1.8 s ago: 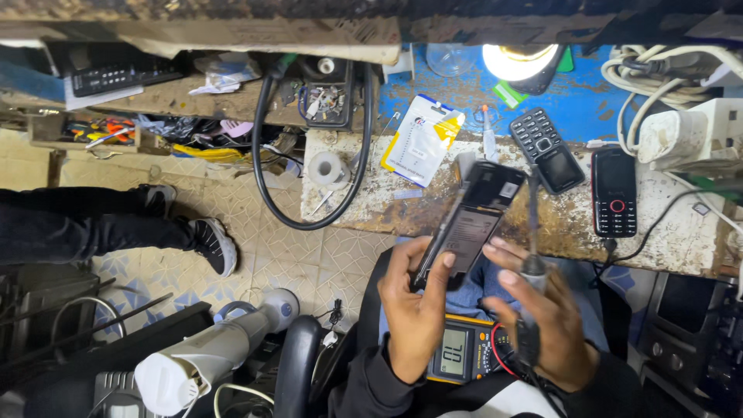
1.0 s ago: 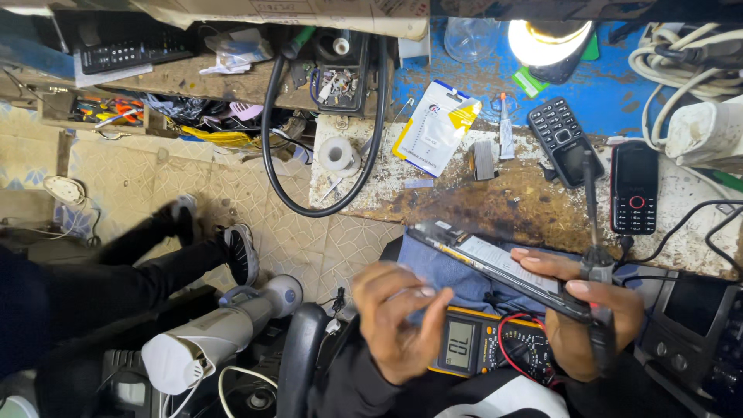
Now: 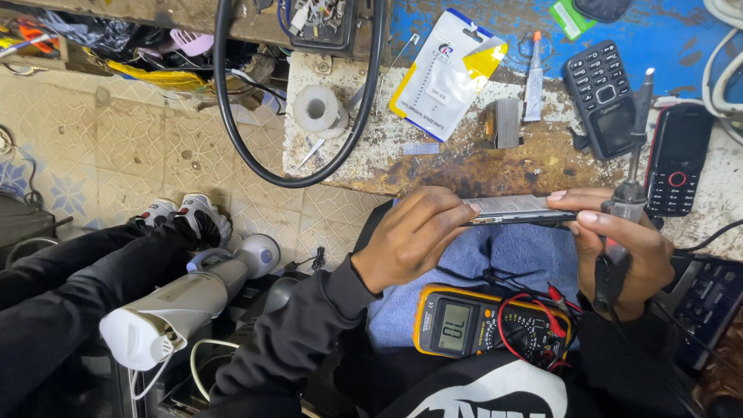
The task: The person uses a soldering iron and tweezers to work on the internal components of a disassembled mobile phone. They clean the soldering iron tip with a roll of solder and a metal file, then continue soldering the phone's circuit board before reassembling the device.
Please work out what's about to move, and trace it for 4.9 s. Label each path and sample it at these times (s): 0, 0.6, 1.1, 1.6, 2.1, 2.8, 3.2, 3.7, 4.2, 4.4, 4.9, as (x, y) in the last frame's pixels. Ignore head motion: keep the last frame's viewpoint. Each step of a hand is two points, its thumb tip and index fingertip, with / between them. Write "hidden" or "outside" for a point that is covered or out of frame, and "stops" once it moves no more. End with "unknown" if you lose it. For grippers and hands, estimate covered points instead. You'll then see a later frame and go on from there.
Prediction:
soldering iron: (627, 207) (644, 208) (655, 269) (649, 274) (640, 271) (637, 268) (635, 267) (635, 271) stops
left hand: (466, 227)/(475, 210) (464, 221)/(482, 219) (469, 224)/(484, 226) stops
right hand: (579, 226)/(589, 219) (591, 238)/(613, 214) (675, 303)/(690, 284) (668, 297)/(679, 284) (653, 292)/(677, 278) (653, 289)/(676, 269) (650, 288)/(672, 267) (648, 288)/(675, 274) (646, 290)/(669, 272) (645, 288)/(665, 272) (640, 291)/(667, 279)

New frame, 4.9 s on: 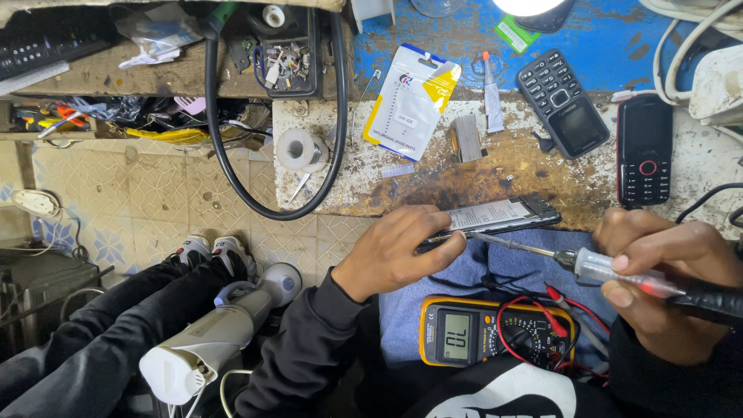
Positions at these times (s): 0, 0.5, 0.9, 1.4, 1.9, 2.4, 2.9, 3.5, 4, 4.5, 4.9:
right hand: (607, 281)/(630, 268) (606, 281)/(628, 264) (604, 279)/(629, 263) (608, 283)/(626, 261) (605, 277)/(627, 264) (607, 285)/(625, 269) (612, 281)/(633, 267) (605, 280)/(618, 265) stops

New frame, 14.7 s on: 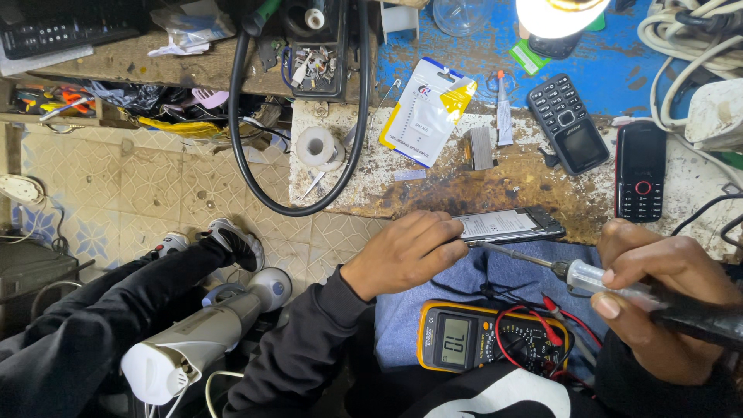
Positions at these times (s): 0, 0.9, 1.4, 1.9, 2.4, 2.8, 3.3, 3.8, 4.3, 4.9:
opened smartphone: (490, 228) (489, 227) (490, 227) (489, 227) (489, 227) (489, 226) (490, 227) (490, 228) (491, 226) (473, 229)
soldering iron: (593, 279) (592, 280) (592, 280) (594, 280) (592, 280) (593, 280) (593, 279) (603, 281) (607, 264) (529, 217)
left hand: (455, 244)/(461, 245) (456, 244)/(460, 246) (456, 245)/(461, 246) (456, 245)/(462, 245) (455, 244)/(461, 245) (456, 244)/(462, 245) (457, 244)/(464, 245) (457, 244)/(468, 246) (455, 241)/(466, 243) (451, 247)/(452, 232)
right hand: (605, 298)/(615, 281) (603, 300)/(615, 284) (602, 298)/(614, 284) (604, 298)/(614, 284) (602, 298)/(614, 284) (603, 299)/(615, 284) (604, 296)/(618, 282) (616, 299)/(626, 284) (605, 284)/(613, 252) (513, 244)/(505, 222)

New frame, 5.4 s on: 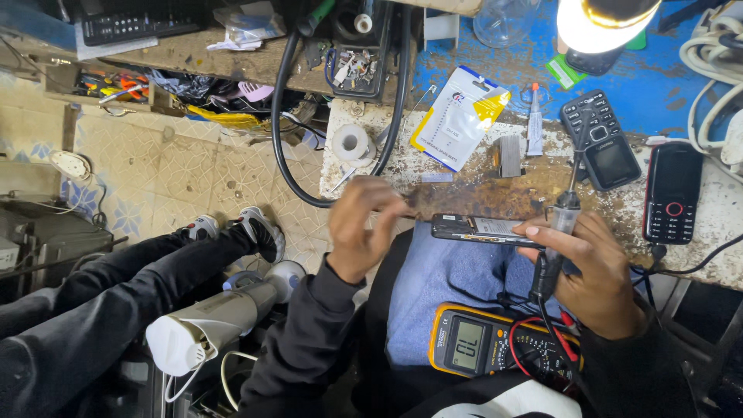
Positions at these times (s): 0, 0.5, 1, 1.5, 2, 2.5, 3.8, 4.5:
metal tweezers: (344, 179) (348, 181) (352, 183) (356, 185) (406, 217) (436, 264) (437, 250) (440, 251)
left hand: (403, 212)/(399, 198) (366, 156)/(345, 160) (358, 174)/(355, 172) (339, 210)/(343, 190) (397, 240)/(422, 264) (473, 258)/(473, 249) (473, 246)/(474, 241) (476, 247)/(480, 241)

